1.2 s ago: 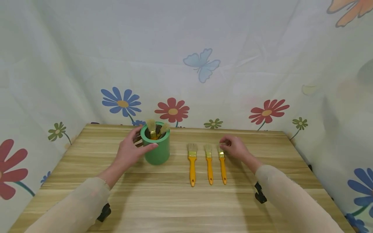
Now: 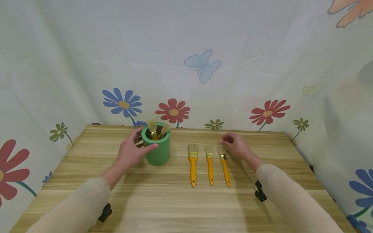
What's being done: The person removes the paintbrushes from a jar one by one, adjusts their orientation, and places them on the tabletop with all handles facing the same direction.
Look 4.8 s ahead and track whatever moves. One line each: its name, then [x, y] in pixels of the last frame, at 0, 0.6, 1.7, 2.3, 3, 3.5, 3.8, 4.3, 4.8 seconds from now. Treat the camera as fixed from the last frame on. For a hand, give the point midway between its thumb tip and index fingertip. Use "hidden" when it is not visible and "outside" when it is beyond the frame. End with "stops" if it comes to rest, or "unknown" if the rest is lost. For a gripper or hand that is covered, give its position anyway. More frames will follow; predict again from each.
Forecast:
yellow-handled paintbrush: [160, 137] [160, 137] [160, 137] [160, 137] [160, 137] [160, 136] [160, 135] [160, 131] [164, 122]
right hand: [218, 140] [214, 136] [183, 120] [169, 123] [162, 126] [162, 126] [162, 124] [164, 115] [170, 107]

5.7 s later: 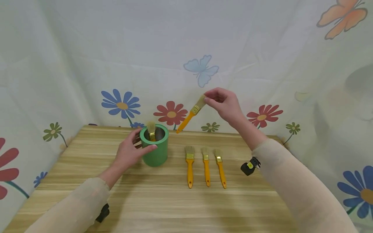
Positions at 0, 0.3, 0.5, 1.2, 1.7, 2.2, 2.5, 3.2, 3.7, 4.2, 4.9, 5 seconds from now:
yellow-handled paintbrush: [192, 114] [203, 119] [209, 124] [225, 135] [235, 147] [245, 161] [244, 164] [236, 167] stops
right hand: [200, 99] [212, 104] [218, 108] [232, 120] [241, 131] [244, 142] [242, 144] [231, 146] [227, 148] [224, 148] [227, 144] [227, 143]

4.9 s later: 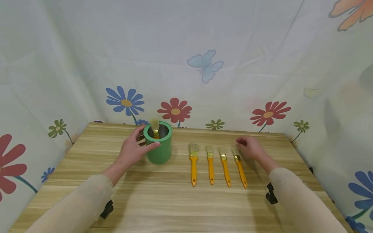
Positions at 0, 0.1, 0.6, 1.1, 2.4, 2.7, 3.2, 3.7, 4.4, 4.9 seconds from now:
right hand: [232, 142] [232, 141] [220, 129] [197, 122] [157, 120] [154, 120] [153, 121] [156, 121] [157, 122] [160, 113]

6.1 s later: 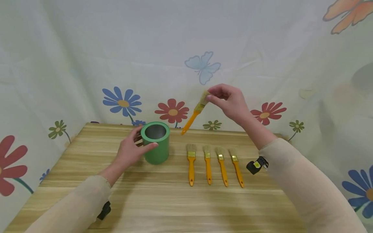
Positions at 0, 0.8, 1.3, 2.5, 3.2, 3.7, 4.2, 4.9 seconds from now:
yellow-handled paintbrush: [195, 113] [229, 131] [246, 142] [251, 161] [250, 165] stops
right hand: [204, 97] [233, 113] [246, 125] [246, 141] [240, 144] [238, 145] [237, 146] [243, 143]

